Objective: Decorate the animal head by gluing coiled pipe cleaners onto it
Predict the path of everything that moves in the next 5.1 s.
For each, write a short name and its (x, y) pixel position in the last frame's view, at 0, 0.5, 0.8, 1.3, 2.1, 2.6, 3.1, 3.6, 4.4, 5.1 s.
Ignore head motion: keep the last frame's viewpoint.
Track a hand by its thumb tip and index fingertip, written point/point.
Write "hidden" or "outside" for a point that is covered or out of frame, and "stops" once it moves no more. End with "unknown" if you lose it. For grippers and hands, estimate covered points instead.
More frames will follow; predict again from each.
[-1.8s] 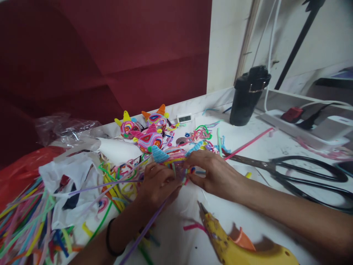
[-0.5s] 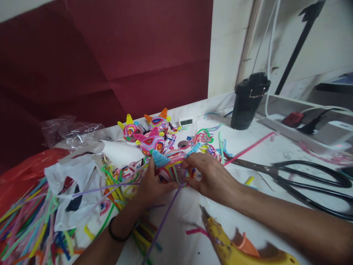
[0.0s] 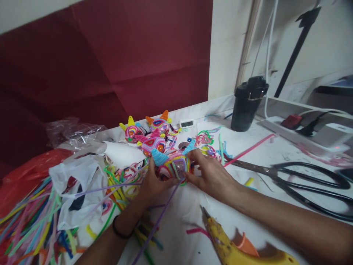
colorful animal head with blue ears: (174, 166) (178, 181) (179, 184) (180, 184) (179, 185) stops
purple pipe cleaner: (159, 219) (183, 232) (186, 235) (181, 230) (184, 226) (176, 224) (175, 221) (175, 218) (172, 222) (180, 217)
left hand: (178, 179)/(162, 155) (182, 188)/(162, 168) (171, 185)/(160, 170) (175, 184)/(182, 171) (175, 185)/(186, 184) (177, 191)/(189, 191) (176, 192)/(186, 191) (172, 189)/(186, 191) (173, 189)/(188, 188) (194, 224)/(189, 189)
right hand: (187, 173)/(188, 161) (192, 181)/(189, 162) (193, 185)/(188, 167) (189, 181)/(185, 166) (188, 183)/(183, 167) (186, 181)/(183, 167) (260, 261)/(228, 243) outside/(226, 238) (199, 193)/(186, 190) (199, 193)/(185, 188)

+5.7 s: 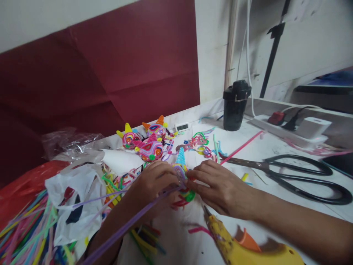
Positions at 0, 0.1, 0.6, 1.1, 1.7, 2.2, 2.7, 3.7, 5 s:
purple pipe cleaner: (135, 219) (124, 219) (119, 216) (132, 217) (139, 216) (126, 218) (121, 214) (144, 153) (153, 152)
left hand: (178, 188)/(181, 186) (176, 187)/(177, 186) (177, 182)/(177, 185) (179, 179)/(181, 182) (179, 180)/(180, 183) (179, 180)/(180, 185) (179, 179)/(180, 185) (172, 172)/(168, 176) (168, 170)/(164, 173)
right hand: (197, 191)/(185, 187) (197, 192)/(185, 188) (198, 192)/(187, 188) (199, 192)/(187, 188) (201, 192)/(188, 189) (199, 193)/(184, 192) (197, 193)/(183, 191) (198, 195)/(186, 192) (198, 195)/(186, 195)

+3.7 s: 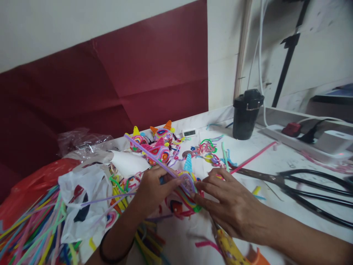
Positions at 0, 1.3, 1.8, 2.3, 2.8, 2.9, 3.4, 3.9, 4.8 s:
colorful animal head with blue ears: (183, 192) (182, 192) (182, 191) (183, 192) (186, 197) (186, 197) (184, 198) (180, 201) (179, 192)
purple pipe cleaner: (153, 158) (162, 156) (163, 160) (164, 165) (169, 174) (167, 174) (163, 174) (161, 172) (162, 166)
left hand: (181, 178)/(176, 182) (176, 176)/(172, 179) (173, 176)/(169, 175) (176, 180)/(178, 183) (181, 189)/(182, 191) (182, 195)/(185, 190) (177, 208)/(183, 201) (175, 210)/(181, 202) (169, 208)/(177, 199)
right hand: (208, 205)/(194, 201) (208, 205)/(194, 204) (208, 206)/(192, 202) (206, 210)/(195, 207) (210, 214)/(196, 209) (210, 213)/(197, 209) (209, 219)/(194, 214) (267, 246)/(244, 234) (295, 191)/(290, 195)

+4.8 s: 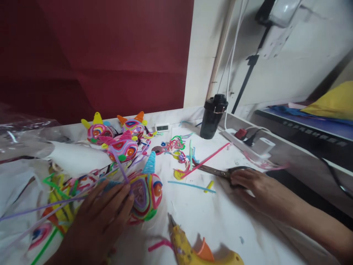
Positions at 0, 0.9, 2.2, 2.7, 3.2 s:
colorful animal head with blue ears: (137, 196) (137, 196) (134, 204) stops
large black scissors: (227, 174) (236, 178) hidden (194, 170) hidden
left hand: (120, 218)/(134, 204) (119, 218)/(134, 204) (126, 226)/(136, 211) stops
right hand: (235, 185)/(231, 188) (265, 189)/(246, 173) unknown

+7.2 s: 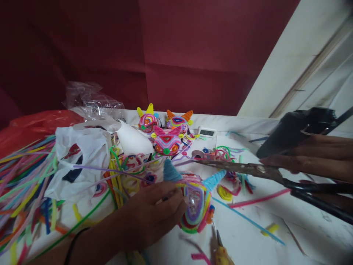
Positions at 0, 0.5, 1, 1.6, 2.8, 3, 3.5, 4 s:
purple pipe cleaner: hidden hidden (225, 203) hidden (210, 190) (218, 181) hidden hidden
left hand: (176, 217)/(185, 204) (174, 220)/(186, 206) (176, 221)/(187, 207) (175, 227)/(188, 210) (173, 219)/(186, 205) (172, 215)/(186, 205) (173, 215)/(186, 207) (172, 213)/(185, 206)

